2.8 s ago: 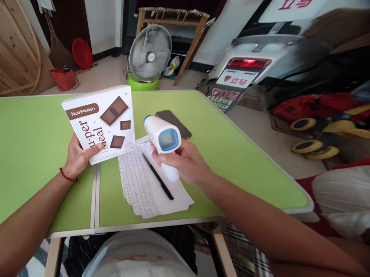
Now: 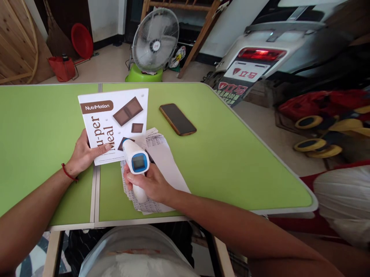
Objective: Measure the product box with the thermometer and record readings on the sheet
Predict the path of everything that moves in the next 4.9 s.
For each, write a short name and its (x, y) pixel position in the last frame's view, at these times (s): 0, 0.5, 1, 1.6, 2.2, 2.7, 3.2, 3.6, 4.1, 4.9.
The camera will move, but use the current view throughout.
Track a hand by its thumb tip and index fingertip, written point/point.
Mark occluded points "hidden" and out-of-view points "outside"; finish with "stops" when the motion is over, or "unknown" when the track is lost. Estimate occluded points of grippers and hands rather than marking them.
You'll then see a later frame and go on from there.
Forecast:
white NutriMotion product box: (114, 125) (114, 126) (115, 125) (110, 124) (86, 105) (94, 105) (103, 106) stops
white and blue infrared thermometer: (137, 163) (137, 163) (149, 162) (165, 139) (168, 139) stops
black pen: (150, 157) (150, 157) (150, 157) (150, 157) (150, 157) (167, 163) (184, 147) (179, 147) (174, 146) (170, 149)
left hand: (113, 146)/(103, 133) (112, 146)/(103, 133) (113, 147)/(103, 132) (113, 146)/(105, 132) (105, 133)/(94, 119) unknown
right hand: (124, 176)/(128, 179) (123, 177)/(128, 179) (147, 182)/(148, 174) (167, 149)/(163, 137) (172, 146)/(167, 133) (159, 158)/(151, 155) (166, 153)/(164, 145) (153, 152)/(152, 150) (153, 150)/(155, 152) (151, 152)/(153, 154)

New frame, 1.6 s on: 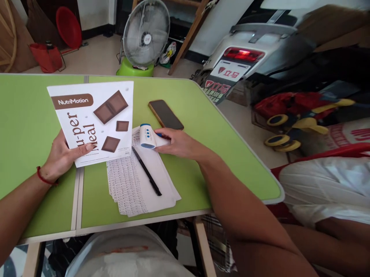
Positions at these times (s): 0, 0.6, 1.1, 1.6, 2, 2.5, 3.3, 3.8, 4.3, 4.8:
white NutriMotion product box: (94, 122) (67, 100) (74, 101) (83, 102) stops
black pen: (147, 171) (147, 171) (150, 168) (170, 160) (167, 154) (164, 151) stops
left hand: (94, 147)/(87, 131) (86, 133)/(74, 116) unknown
right hand: (154, 149)/(150, 136) (158, 146)/(153, 131) (145, 158)/(138, 155) (150, 154)/(149, 146) (139, 152)/(138, 150) (139, 150)/(141, 152) stops

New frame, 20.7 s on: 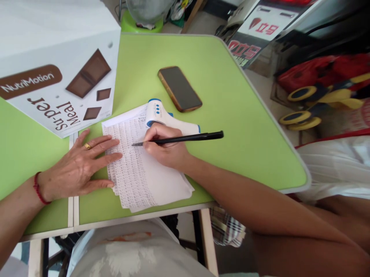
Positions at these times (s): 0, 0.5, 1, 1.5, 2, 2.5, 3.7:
white NutriMotion product box: (59, 70) (59, 70) (57, 81) (90, 108) (87, 105) (87, 103) (81, 96)
white and blue infrared thermometer: (165, 119) (165, 119) (159, 111) (123, 201) (119, 195) (122, 194) (122, 210)
black pen: (178, 139) (152, 154) stops
right hand: (146, 142)/(150, 148) (151, 137)/(138, 138) (162, 128)/(161, 110) (106, 194)/(114, 187) (103, 190)/(112, 185) (104, 189)/(113, 186) (106, 196)/(113, 186)

